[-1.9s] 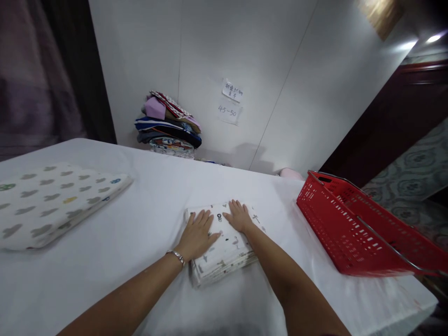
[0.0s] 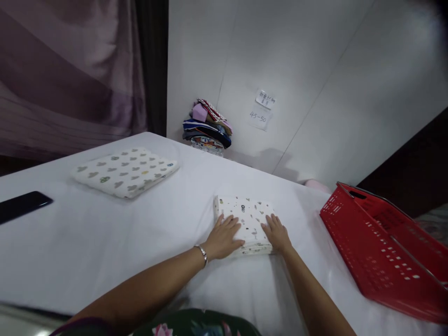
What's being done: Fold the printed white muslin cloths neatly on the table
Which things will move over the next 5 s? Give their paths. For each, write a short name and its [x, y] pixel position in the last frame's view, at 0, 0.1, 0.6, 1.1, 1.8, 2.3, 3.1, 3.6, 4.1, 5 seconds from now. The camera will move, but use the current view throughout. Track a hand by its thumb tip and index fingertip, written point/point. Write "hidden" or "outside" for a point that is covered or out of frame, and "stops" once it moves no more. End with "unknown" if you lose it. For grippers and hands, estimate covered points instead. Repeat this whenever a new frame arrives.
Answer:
white muslin cloth with small animal and plant prints: [245, 223] [245, 224] [250, 226] [247, 225] [247, 218] [245, 214] stops
left hand: [245, 242]/[243, 225] [244, 242]/[243, 226] [224, 203]/[221, 194] [222, 207]/[219, 201] [225, 213]/[223, 203] [259, 251]/[262, 240] [259, 261]/[262, 239] [259, 261]/[262, 240] [257, 261]/[262, 242] [260, 267]/[264, 243]
right hand: [264, 225]/[267, 216] [264, 226]/[267, 217] [276, 229]/[282, 221] [277, 216]/[283, 210] [290, 223]/[289, 221] [285, 218]/[284, 223] [284, 217]/[282, 212] [284, 218]/[281, 213] [286, 219]/[282, 214] [250, 223]/[254, 213]

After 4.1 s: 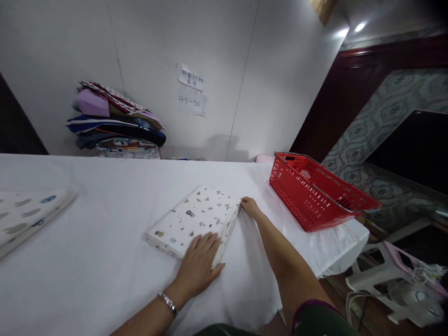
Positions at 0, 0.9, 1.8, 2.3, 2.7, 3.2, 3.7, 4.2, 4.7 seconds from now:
left hand: [222, 264]/[223, 242] [225, 270]/[224, 242] [152, 243]/[159, 229] [149, 239]/[156, 233] [178, 242]/[178, 224] [186, 240]/[187, 223] [191, 234]/[191, 219] [191, 232]/[188, 217] [211, 252]/[210, 231]
right hand: [243, 203]/[239, 201] [207, 226]/[210, 213] [206, 276]/[194, 259] [212, 270]/[194, 260] [211, 271]/[194, 260] [206, 274]/[195, 258] [202, 245]/[200, 224] [207, 235]/[212, 218] [218, 211]/[224, 202]

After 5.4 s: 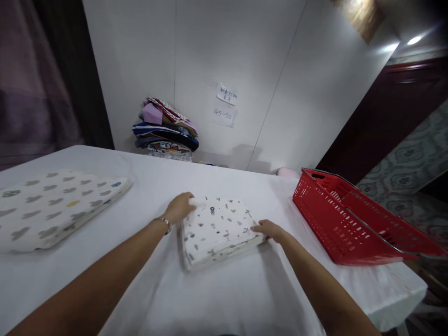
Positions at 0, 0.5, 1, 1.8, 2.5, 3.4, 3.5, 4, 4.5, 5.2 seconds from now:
white muslin cloth with small animal and plant prints: [220, 230] [216, 230] [214, 235] [214, 237] [213, 237] [214, 236] [214, 235] [215, 235] [214, 233] [215, 231]
left hand: [193, 207]/[194, 200] [202, 245]/[203, 228] [174, 249]/[177, 238] [167, 266]/[166, 267] [168, 267]/[166, 269] [170, 257]/[166, 266] [171, 252]/[166, 262] [174, 249]/[165, 261] [175, 248]/[165, 260] [181, 249]/[168, 257]
right hand: [251, 229]/[254, 228] [234, 248]/[230, 231] [222, 262]/[215, 247] [182, 265]/[176, 261] [177, 261]/[172, 263] [177, 267]/[168, 264] [178, 268]/[168, 263] [192, 272]/[182, 261] [252, 264]/[246, 253] [257, 247]/[262, 259]

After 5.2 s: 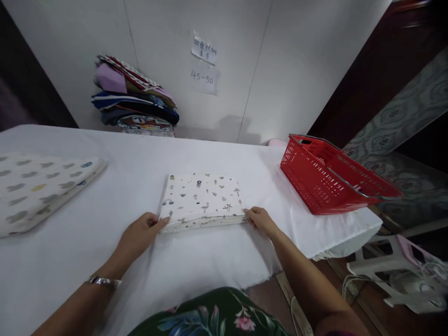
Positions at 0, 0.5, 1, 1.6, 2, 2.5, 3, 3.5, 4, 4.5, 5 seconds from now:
left hand: [170, 218]/[159, 227] [168, 220]/[160, 226] [199, 218]/[199, 223] [198, 217]/[205, 222] [203, 218]/[206, 221] [203, 216]/[206, 218] [206, 219]/[206, 221] [205, 221]/[205, 223] [201, 225]/[205, 224] [176, 228]/[177, 228] [169, 205]/[160, 200]
right hand: [244, 209]/[249, 219] [244, 212]/[248, 219] [230, 216]/[225, 218] [234, 213]/[229, 216] [230, 215]/[224, 216] [228, 216]/[225, 218] [231, 215]/[226, 217] [230, 219]/[223, 213] [231, 222]/[223, 218] [232, 224]/[223, 218] [240, 200]/[242, 192]

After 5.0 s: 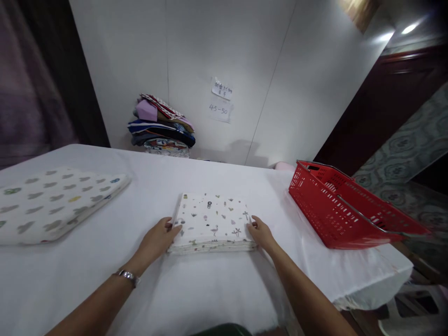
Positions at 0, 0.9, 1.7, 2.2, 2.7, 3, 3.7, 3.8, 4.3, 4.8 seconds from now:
white muslin cloth with small animal and plant prints: [213, 222] [215, 230] [210, 232] [210, 231] [216, 234] [217, 237] [217, 238] [217, 237] [204, 243] [200, 244]
left hand: [181, 224]/[172, 218] [182, 229]/[171, 224] [177, 201]/[177, 194] [159, 206]/[156, 206] [176, 238]/[168, 233] [181, 241]/[169, 236] [192, 228]/[177, 224] [191, 229]/[175, 219] [177, 223]/[160, 220] [174, 226]/[163, 220]
right hand: [249, 223]/[250, 215] [250, 233]/[253, 217] [231, 221]/[233, 222] [232, 215]/[235, 221] [237, 226]/[235, 231] [240, 228]/[242, 234] [237, 224]/[236, 230] [236, 225]/[236, 230] [229, 229]/[230, 218] [178, 212]/[178, 202]

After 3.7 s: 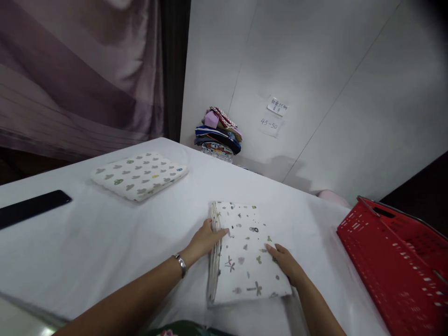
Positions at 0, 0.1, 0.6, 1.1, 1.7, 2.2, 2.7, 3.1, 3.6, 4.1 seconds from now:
white muslin cloth with small animal and plant prints: [245, 249] [245, 249] [232, 249] stops
left hand: [226, 230]/[213, 220] [224, 230]/[213, 215] [214, 220]/[202, 211] [212, 221]/[204, 212] [210, 221]/[205, 213] stops
right hand: [269, 244]/[266, 250] [268, 245]/[265, 250] [259, 246]/[261, 235] [217, 209]/[218, 200] [213, 208]/[215, 199] [205, 245]/[210, 229] [200, 255]/[206, 235] [194, 258]/[202, 237] [195, 261]/[202, 238] [245, 219]/[252, 211]

